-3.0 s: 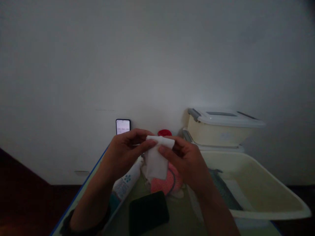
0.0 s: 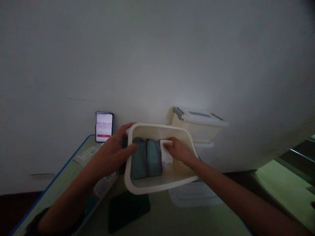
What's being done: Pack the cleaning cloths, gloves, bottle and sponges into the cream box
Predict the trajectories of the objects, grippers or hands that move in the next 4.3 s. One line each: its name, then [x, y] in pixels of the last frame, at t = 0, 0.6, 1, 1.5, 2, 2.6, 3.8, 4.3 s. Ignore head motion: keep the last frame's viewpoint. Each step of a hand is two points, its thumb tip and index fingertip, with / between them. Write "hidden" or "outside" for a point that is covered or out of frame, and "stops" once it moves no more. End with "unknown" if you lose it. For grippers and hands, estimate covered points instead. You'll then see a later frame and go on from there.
folded white cloth: hidden [169, 149] [168, 155] [166, 158] [168, 154] [205, 174] stops
open cream box: [162, 159] [162, 161] [163, 160] [163, 163] [162, 160] [179, 174] [209, 174] [209, 174]
pink cloth with grey trim: [154, 171] [154, 171] [154, 171] [154, 171] [154, 171] [154, 171] [154, 171] [148, 164]
left hand: [138, 144]/[139, 125] [137, 143]/[138, 125] [138, 143]/[138, 126] [140, 145]/[140, 127] [137, 144]/[138, 126] [150, 154]/[148, 137] [149, 169]/[149, 164] [127, 160]/[126, 159]

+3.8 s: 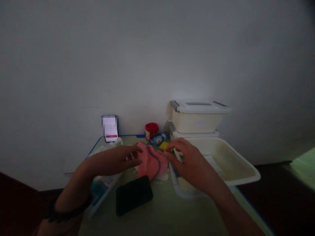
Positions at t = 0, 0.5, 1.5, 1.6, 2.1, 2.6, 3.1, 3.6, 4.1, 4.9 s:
clear bottle with blue cap and label: [158, 140] [158, 140] [158, 140] [158, 140] [158, 140] [154, 140] [148, 137] [146, 135] stops
pink cloth with grey trim: [152, 163] [150, 157] [143, 163] [144, 164] [140, 167] stops
left hand: [143, 160]/[146, 156] [129, 154]/[129, 154] [112, 150]/[112, 145] [111, 150]/[110, 145] [116, 153]/[117, 148] [117, 153]/[118, 148] [120, 154]/[121, 148] [121, 155]/[123, 152] [123, 157]/[124, 153] [118, 155]/[119, 150]
right hand: [166, 152]/[165, 154] [144, 162]/[141, 161] [142, 153]/[145, 143] [140, 152]/[141, 145] [142, 146]/[144, 141] [146, 142]/[146, 139] [146, 129]/[148, 128] [142, 134]/[149, 128] unknown

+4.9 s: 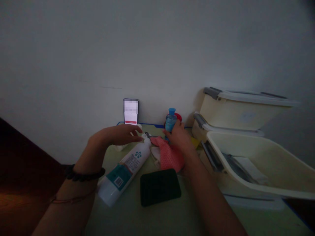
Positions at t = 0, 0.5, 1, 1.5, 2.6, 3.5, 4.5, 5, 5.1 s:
clear bottle with blue cap and label: [171, 124] [167, 122] [154, 120] [152, 128] [148, 133] [161, 143] stops
left hand: [143, 140]/[141, 136] [148, 123]/[146, 111] [148, 106]/[146, 108] [139, 102]/[136, 115] [138, 108]/[123, 122] [141, 113]/[128, 127] [143, 115]/[132, 128] stops
right hand: [165, 130]/[174, 123] [166, 127]/[170, 120] [156, 127]/[155, 115] [145, 139]/[148, 128] [141, 142]/[145, 131] [136, 151]/[141, 137] [139, 153]/[142, 143] stops

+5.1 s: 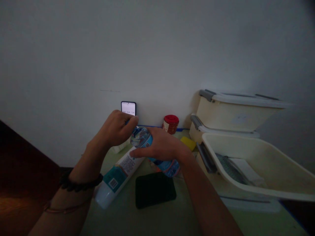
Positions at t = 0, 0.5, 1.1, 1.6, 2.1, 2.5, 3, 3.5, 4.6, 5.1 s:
open cream box: [253, 168] [253, 168] [253, 168] [253, 168] [253, 170] [225, 162] [194, 161] [199, 170] [191, 163] [192, 163]
clear bottle with blue cap and label: [152, 147] [152, 147] [154, 142] hidden outside hidden [194, 152] [184, 149] [177, 150] [182, 153]
left hand: [139, 119]/[127, 131] [138, 118]/[126, 131] [128, 104]/[124, 126] [208, 140]/[198, 144] [213, 144]/[202, 136] [169, 142]/[160, 128] [159, 148]/[152, 129] [163, 151]/[156, 130] stops
right hand: [132, 156]/[137, 145] [130, 156]/[137, 145] [134, 157]/[146, 135] [246, 127]/[246, 115] [266, 137]/[262, 125] [249, 142]/[237, 130] [195, 165]/[186, 149] [187, 159]/[182, 144] [176, 159]/[180, 145] [186, 163]/[186, 146]

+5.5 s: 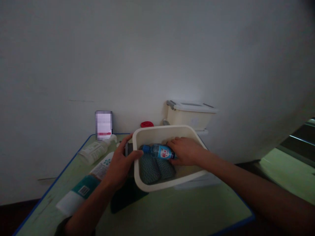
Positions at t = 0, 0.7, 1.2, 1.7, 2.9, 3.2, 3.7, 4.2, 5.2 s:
open cream box: [168, 158] [199, 160] [165, 164] [163, 160] [193, 158] [198, 158] stops
clear bottle with blue cap and label: [163, 152] [190, 152] [157, 154] [197, 163] stops
yellow and green sponge: [165, 142] [165, 142] [165, 142] [165, 142] [165, 142] [165, 142] [160, 147] [156, 143] [112, 125]
left hand: [142, 150]/[135, 136] [172, 149]/[164, 134] [137, 152]/[131, 136] [135, 151]/[129, 136] [167, 140]/[163, 139] [142, 156]/[144, 152] [126, 144]/[126, 147] [123, 150]/[121, 152] [106, 135]/[107, 118]
right hand: [171, 162]/[169, 150] [199, 162]/[194, 153] [165, 162]/[163, 149] [190, 149]/[182, 143] [210, 142]/[203, 139] [173, 145]/[167, 143] [148, 146]/[149, 142] [144, 140]/[145, 136] [114, 138]/[115, 112]

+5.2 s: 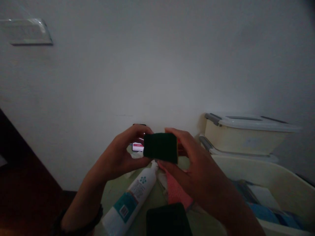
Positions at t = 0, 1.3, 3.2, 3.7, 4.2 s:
open cream box: [263, 197] [263, 197] [256, 201] [201, 191] [202, 200]
yellow and green sponge: [161, 147] [175, 154] [256, 160] [231, 162] [178, 175]
left hand: [151, 156]/[153, 137] [160, 164]/[166, 148] [224, 173]/[220, 167] [165, 173]/[159, 155] [167, 179]/[161, 160]
right hand: [162, 161]/[164, 131] [182, 160]/[178, 153] [257, 173]/[250, 152] [233, 174]/[220, 152] [183, 190]/[175, 168]

